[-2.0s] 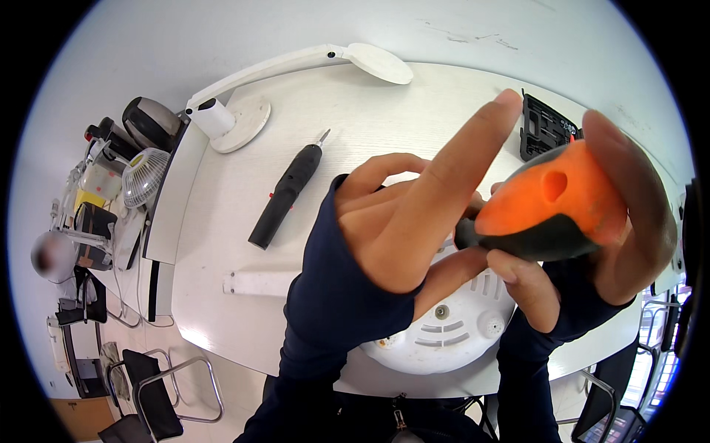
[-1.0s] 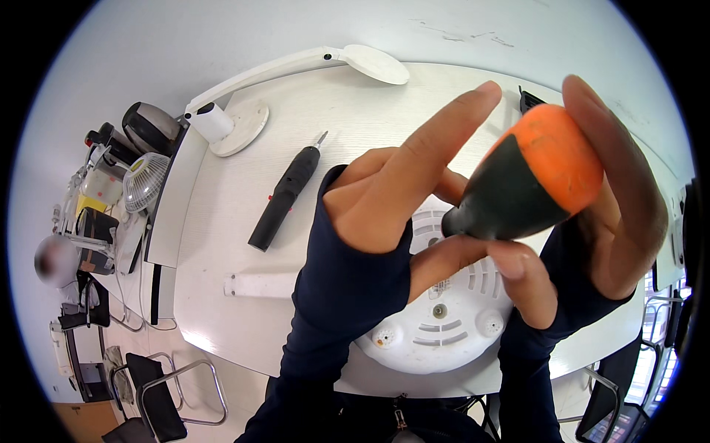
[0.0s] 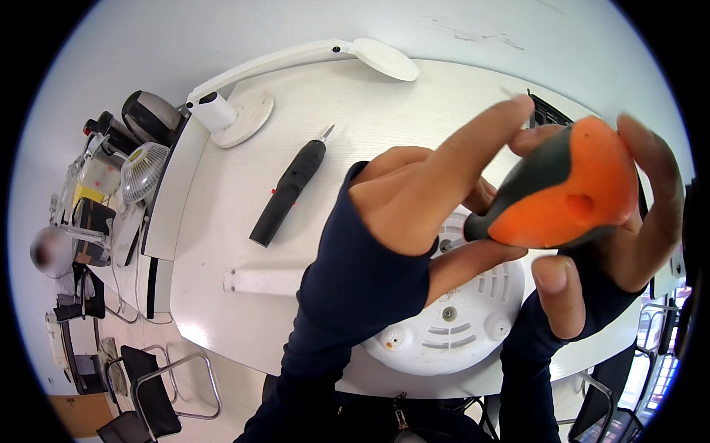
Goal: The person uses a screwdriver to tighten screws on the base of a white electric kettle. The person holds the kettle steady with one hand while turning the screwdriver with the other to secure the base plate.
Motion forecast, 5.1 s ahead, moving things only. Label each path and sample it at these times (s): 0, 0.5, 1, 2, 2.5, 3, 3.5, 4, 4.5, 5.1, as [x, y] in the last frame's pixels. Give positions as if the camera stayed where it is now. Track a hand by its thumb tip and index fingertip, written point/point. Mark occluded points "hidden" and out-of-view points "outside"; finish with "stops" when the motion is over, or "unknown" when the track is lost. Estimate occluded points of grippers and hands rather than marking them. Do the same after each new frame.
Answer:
orange and black screwdriver: [521, 208] [525, 210] [535, 254] [544, 235] [591, 270] [495, 396] [472, 371] [497, 323] [508, 264] [517, 195]
white electric pot with long handle: [444, 299] [444, 299] [444, 299] [444, 299] [444, 299] [444, 299] [421, 302] [428, 264] [413, 225] [411, 200]
left hand: [498, 259]/[498, 161] [501, 250]/[515, 99] [513, 269]/[548, 121] [519, 270]/[540, 153] [435, 260]/[426, 158] [320, 292]/[310, 252] [338, 288]/[320, 257] [326, 296]/[312, 261] [314, 329]/[305, 287] [388, 349]/[396, 306]
right hand: [527, 251]/[629, 82] [507, 246]/[654, 120] [520, 323]/[625, 101] [562, 271]/[618, 104] unknown

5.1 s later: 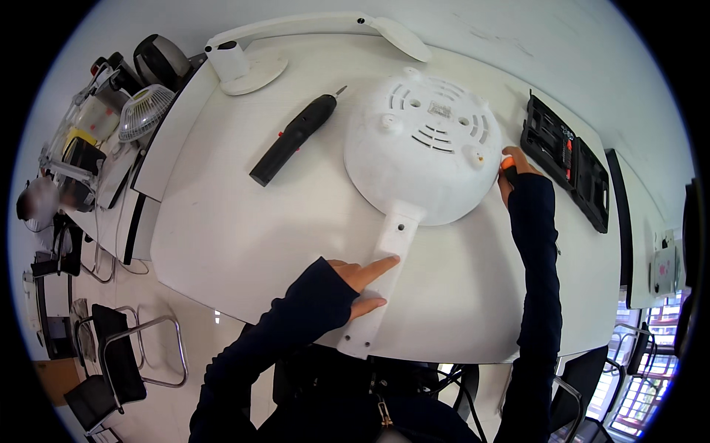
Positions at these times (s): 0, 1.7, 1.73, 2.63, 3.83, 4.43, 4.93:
orange and black screwdriver: [511, 174] [488, 180] [489, 180] [492, 176] [490, 181] [489, 186] [493, 187]
white electric pot with long handle: [419, 153] [452, 93] stops
left hand: [378, 303]/[390, 258] [446, 211]/[472, 116] [447, 212]/[473, 115] [476, 209]/[493, 140] [480, 224]/[499, 143] [478, 230]/[496, 157] [481, 239]/[508, 157]
right hand: [502, 172]/[505, 152] [544, 200]/[472, 100] [538, 210]/[480, 87] [531, 164]/[474, 102] [501, 199]/[486, 100] [500, 213]/[489, 101] [496, 220]/[480, 101]

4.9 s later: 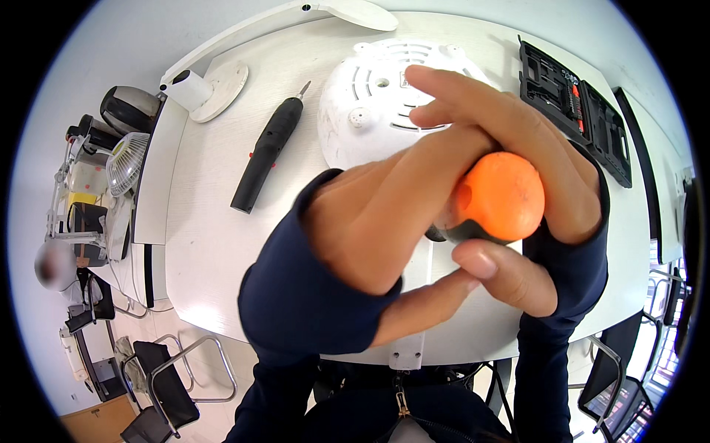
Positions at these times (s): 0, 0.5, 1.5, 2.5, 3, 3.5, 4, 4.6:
orange and black screwdriver: [468, 210] [466, 211] [456, 210] [457, 211] [470, 211] [472, 213] [465, 239] [463, 239]
left hand: [465, 272]/[488, 156] [453, 275]/[476, 164] [442, 260]/[467, 148] [453, 265]/[459, 139] [466, 265]/[475, 137] [444, 274]/[477, 146] [458, 286]/[478, 172] [452, 302]/[480, 174]
right hand: [472, 266]/[428, 77] [469, 264]/[437, 75] [465, 259]/[428, 81] [477, 267]/[452, 94] [476, 252]/[462, 90] [491, 276]/[467, 88] [458, 293]/[451, 74] [480, 282]/[446, 119]

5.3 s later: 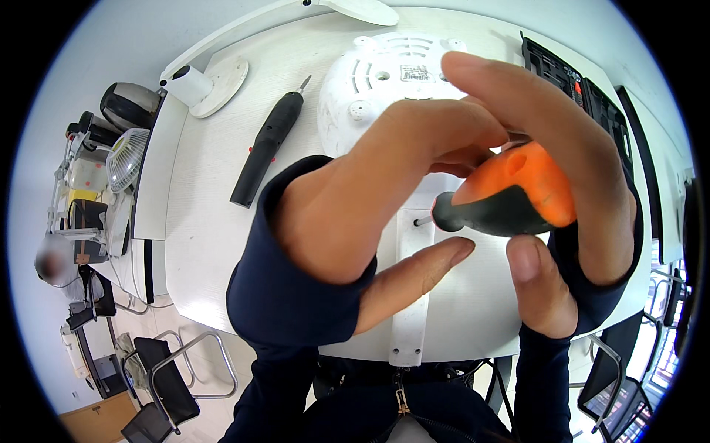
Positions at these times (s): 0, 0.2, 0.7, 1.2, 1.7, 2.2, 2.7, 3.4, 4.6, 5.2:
orange and black screwdriver: [488, 202] [486, 215] [495, 226] [486, 228] [486, 227] [482, 238] [475, 218] [471, 210] [487, 232] [495, 216]
left hand: [452, 251]/[478, 144] [453, 268]/[499, 152] [461, 304]/[523, 165] [463, 274]/[506, 167] [463, 280]/[503, 157] [467, 288]/[502, 166] [454, 260]/[484, 189] [453, 248]/[485, 149] [458, 273]/[494, 165] [449, 252]/[478, 175]
right hand: [494, 263]/[501, 65] [477, 285]/[471, 74] [506, 296]/[486, 85] [512, 284]/[467, 138] [484, 312]/[466, 111] [486, 308]/[454, 110] [477, 253]/[471, 101] [491, 273]/[463, 116] [480, 269]/[493, 96] [505, 249]/[506, 88]

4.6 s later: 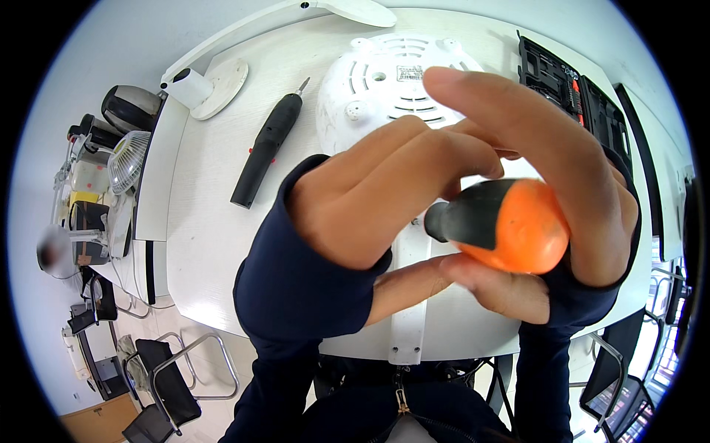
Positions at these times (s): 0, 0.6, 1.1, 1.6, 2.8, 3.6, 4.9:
orange and black screwdriver: [477, 221] [485, 206] [491, 204] [504, 203] [500, 183] [491, 174] [482, 181]
left hand: [452, 263]/[482, 157] [444, 244]/[469, 168] [464, 253]/[493, 150] [447, 256]/[489, 143] [444, 240]/[466, 144] [444, 236]/[459, 137] [436, 226]/[461, 119]
right hand: [472, 257]/[478, 92] [497, 239]/[489, 84] [489, 214]/[497, 71] [501, 229]/[535, 36] [503, 204]/[536, 25] [492, 195]/[511, 32] [471, 185]/[479, 52]

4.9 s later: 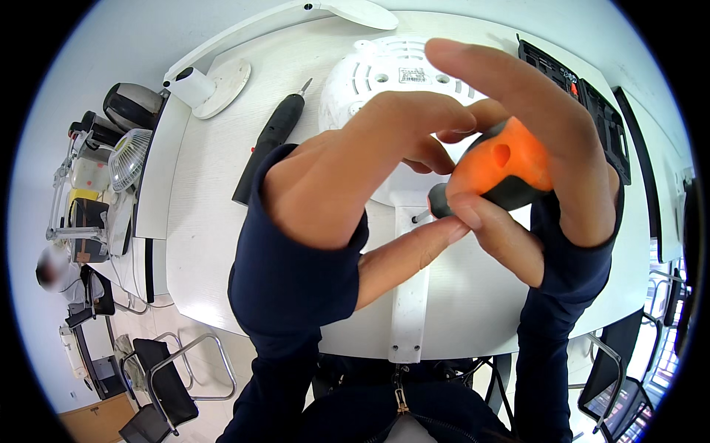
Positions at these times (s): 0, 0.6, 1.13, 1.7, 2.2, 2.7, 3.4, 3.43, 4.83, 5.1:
orange and black screwdriver: [477, 181] [485, 168] [502, 186] [523, 186] [497, 192] [489, 199] [487, 199] stops
left hand: [433, 225]/[457, 121] [430, 224]/[454, 114] [424, 217]/[467, 121] [437, 216]/[519, 120] [422, 216]/[492, 127] [453, 194]/[546, 141] [440, 205]/[547, 131] [437, 207]/[545, 130] [440, 194]/[525, 136] [442, 195]/[521, 133]
right hand: [466, 185]/[474, 56] [471, 195]/[489, 87] [454, 218]/[508, 118] [476, 184]/[490, 96] [454, 202]/[458, 62] [461, 224]/[463, 101] [474, 230]/[480, 117] [475, 229]/[480, 116] [484, 209]/[481, 51] [480, 210]/[478, 39]

